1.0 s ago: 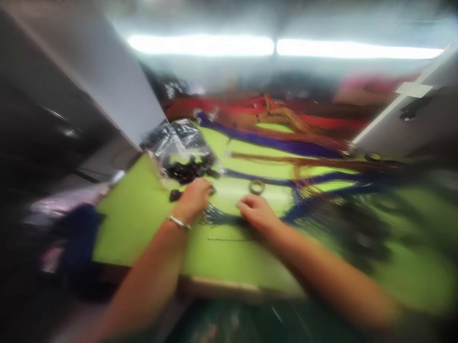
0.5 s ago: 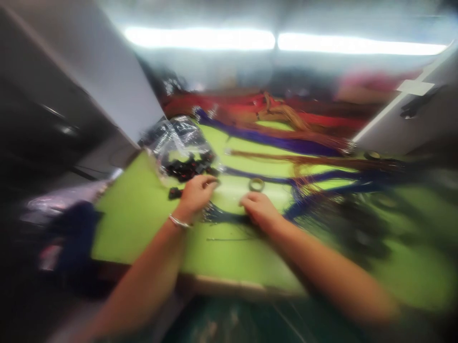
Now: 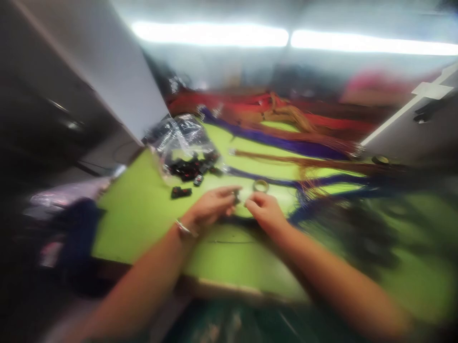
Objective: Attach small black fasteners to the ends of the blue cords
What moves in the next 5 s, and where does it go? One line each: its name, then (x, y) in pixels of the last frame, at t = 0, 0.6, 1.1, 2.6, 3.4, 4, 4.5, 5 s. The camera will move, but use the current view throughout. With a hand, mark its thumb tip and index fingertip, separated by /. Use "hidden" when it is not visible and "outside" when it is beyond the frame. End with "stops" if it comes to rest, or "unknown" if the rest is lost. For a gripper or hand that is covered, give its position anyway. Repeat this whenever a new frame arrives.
small black fastener: (235, 196) (241, 201) (240, 200) (230, 188) (238, 193) (238, 193) (241, 196) (237, 192)
right hand: (248, 203)/(250, 209) (246, 204)/(251, 212) (248, 205)/(251, 212) (235, 180)/(234, 184) (249, 196)/(250, 203) (250, 199)/(252, 206) (247, 197)/(250, 203) (250, 193)/(250, 200)

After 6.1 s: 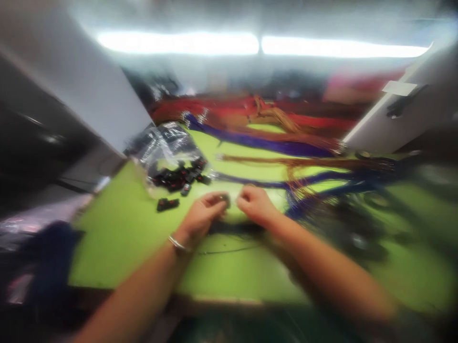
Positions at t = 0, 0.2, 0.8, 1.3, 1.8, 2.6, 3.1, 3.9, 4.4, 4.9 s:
left hand: (229, 204)/(229, 194) (231, 205)/(231, 196) (228, 201)/(227, 194) (225, 201)/(226, 194) (226, 200)/(226, 193) (222, 200)/(222, 185) (223, 199)/(225, 189) (228, 202)/(230, 192) (229, 202)/(231, 193) (230, 206)/(234, 197)
right hand: (240, 200)/(241, 205) (239, 202)/(240, 207) (237, 193)/(239, 200) (258, 164)/(258, 166) (248, 165)/(246, 168) (240, 187)/(239, 192) (236, 190)/(234, 195) (240, 197)/(245, 203) (237, 198)/(238, 205) (239, 201)/(240, 207)

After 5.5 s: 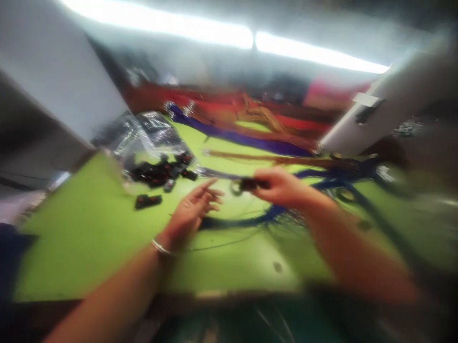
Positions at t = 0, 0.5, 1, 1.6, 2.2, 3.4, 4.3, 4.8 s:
small black fastener: (155, 200) (155, 200) (155, 199) (155, 197) (204, 194) (222, 206) (226, 208) (214, 200)
thin blue cord: hidden hidden hidden hidden (267, 217) (262, 219) (263, 220) (235, 213)
left hand: (214, 196)/(218, 183) (211, 193)/(216, 190) (175, 178)/(180, 175) (161, 204)/(165, 197) (199, 198)/(204, 185) (223, 214)/(225, 199) (227, 213)/(227, 202) (218, 205)/(219, 195)

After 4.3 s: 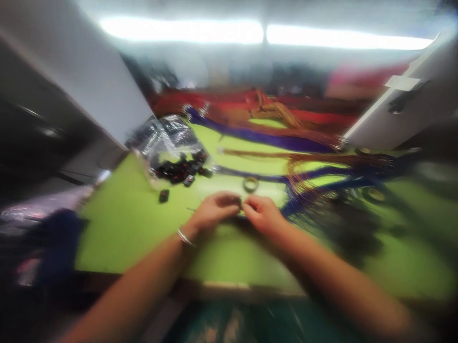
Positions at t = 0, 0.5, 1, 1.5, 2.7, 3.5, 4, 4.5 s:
small black fastener: (238, 204) (229, 196) (228, 195) (226, 195) (230, 194) (233, 198) (230, 195) (233, 199)
thin blue cord: (276, 217) (248, 209) (246, 208) (246, 207) hidden hidden hidden hidden
left hand: (240, 208)/(240, 198) (231, 200)/(233, 191) (231, 201)/(232, 191) (230, 199)/(231, 190) (233, 199)/(233, 188) (234, 205)/(234, 194) (232, 199)/(230, 189) (235, 204)/(233, 193)
right hand: (245, 207)/(248, 216) (236, 175)/(236, 176) (236, 171)/(239, 172) (240, 166)/(241, 169) (244, 197)/(245, 205) (242, 200)/(245, 206) (243, 196)/(246, 201) (241, 199)/(244, 204)

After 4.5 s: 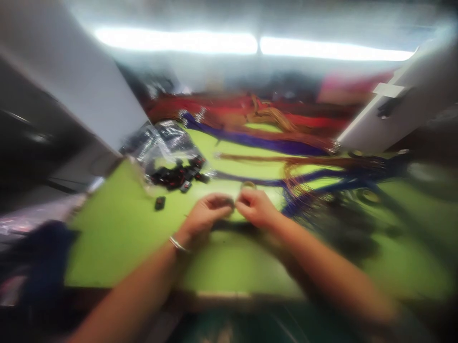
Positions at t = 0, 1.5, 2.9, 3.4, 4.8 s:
small black fastener: (231, 204) (220, 196) (228, 197) (229, 200) (234, 202)
left hand: (233, 209)/(231, 198) (226, 201)/(225, 192) (231, 202)/(231, 191) (231, 204)/(231, 194) (234, 206)/(234, 196)
right hand: (239, 204)/(242, 209) (257, 169)/(259, 171) (243, 195)/(241, 200) (242, 199)/(242, 202) (246, 199)/(249, 202)

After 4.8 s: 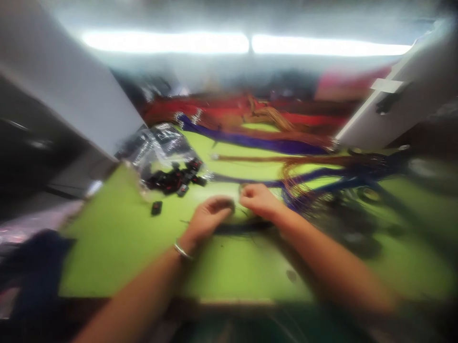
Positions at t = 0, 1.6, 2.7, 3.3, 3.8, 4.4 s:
small black fastener: (157, 208) hidden (178, 193) (217, 204) (220, 206) (216, 205)
left hand: (232, 210)/(231, 200) (174, 183)/(174, 178) (185, 193)/(186, 188) (220, 203)/(223, 196) (224, 208)/(225, 199) (222, 203)/(220, 199)
right hand: (244, 201)/(247, 205) (274, 226)/(274, 223) (229, 207)/(231, 213) (232, 207)/(235, 216) (233, 212)/(235, 219) (231, 206)/(234, 212)

